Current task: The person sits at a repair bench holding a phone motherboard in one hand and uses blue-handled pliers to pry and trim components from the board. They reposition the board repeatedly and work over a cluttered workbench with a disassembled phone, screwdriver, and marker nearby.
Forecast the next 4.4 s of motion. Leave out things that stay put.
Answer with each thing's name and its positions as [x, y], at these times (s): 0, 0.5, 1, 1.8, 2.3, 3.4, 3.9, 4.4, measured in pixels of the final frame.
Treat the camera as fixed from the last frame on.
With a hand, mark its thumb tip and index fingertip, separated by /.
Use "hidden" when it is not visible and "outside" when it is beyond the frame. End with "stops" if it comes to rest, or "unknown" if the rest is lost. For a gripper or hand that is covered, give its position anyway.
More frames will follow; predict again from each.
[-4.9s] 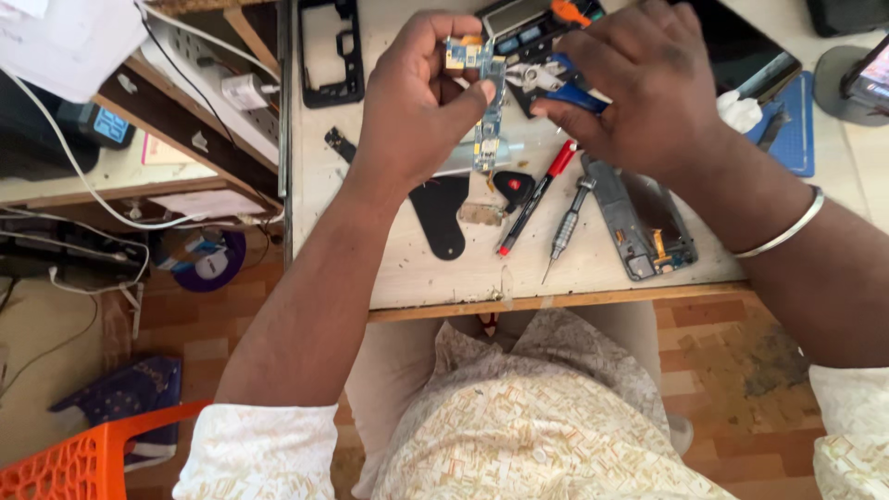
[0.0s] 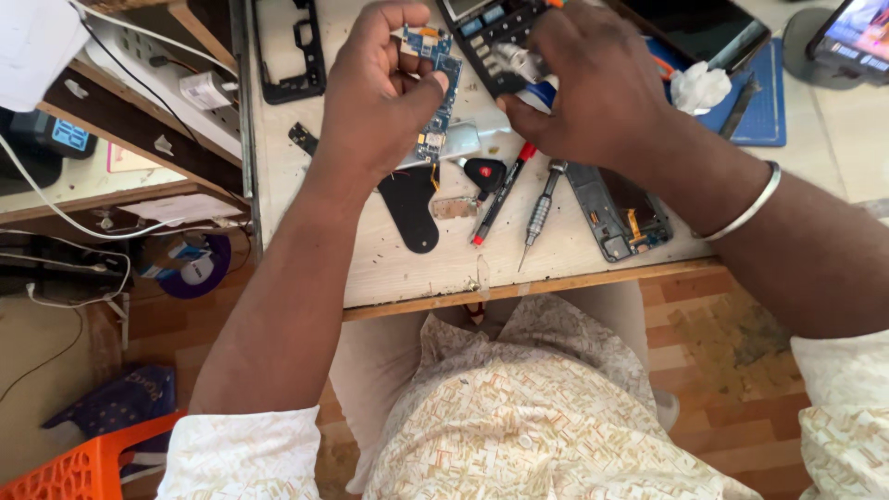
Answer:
blue phone motherboard: [439, 92] [438, 83] [433, 82] [440, 87] [442, 89] [432, 83] [430, 85] [410, 59]
blue-handled pliers: [535, 72] [538, 45] [542, 14] [512, 60] [515, 46] [508, 33] [481, 71] hidden
left hand: [443, 81]/[426, 19] [441, 79]/[419, 18] [434, 71]/[415, 11] [447, 66]/[427, 18] [443, 66]/[441, 41] [428, 75]/[429, 59] [431, 58]/[431, 65] [421, 62]/[392, 20]

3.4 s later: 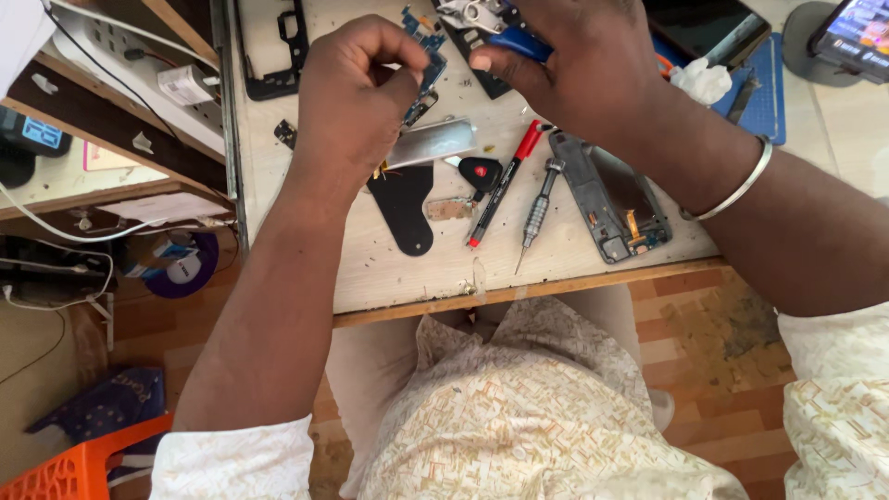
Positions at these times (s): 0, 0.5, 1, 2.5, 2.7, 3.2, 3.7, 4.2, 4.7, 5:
blue phone motherboard: [424, 78] [422, 80] [400, 53] [416, 52] [414, 48] [413, 51] [422, 53] [426, 51] [429, 57] [427, 59]
blue-handled pliers: [503, 26] [474, 66] hidden [484, 40] stops
left hand: [420, 70]/[421, 53] [423, 52]/[423, 60] [412, 56]/[381, 12] [423, 57]/[424, 48] [421, 58]/[420, 46] [422, 59]/[422, 46] [426, 63]/[427, 46] [431, 63]/[427, 49] [432, 67]/[432, 58] [432, 72]/[436, 56]
right hand: [490, 69]/outside [487, 96]/[481, 4] unknown

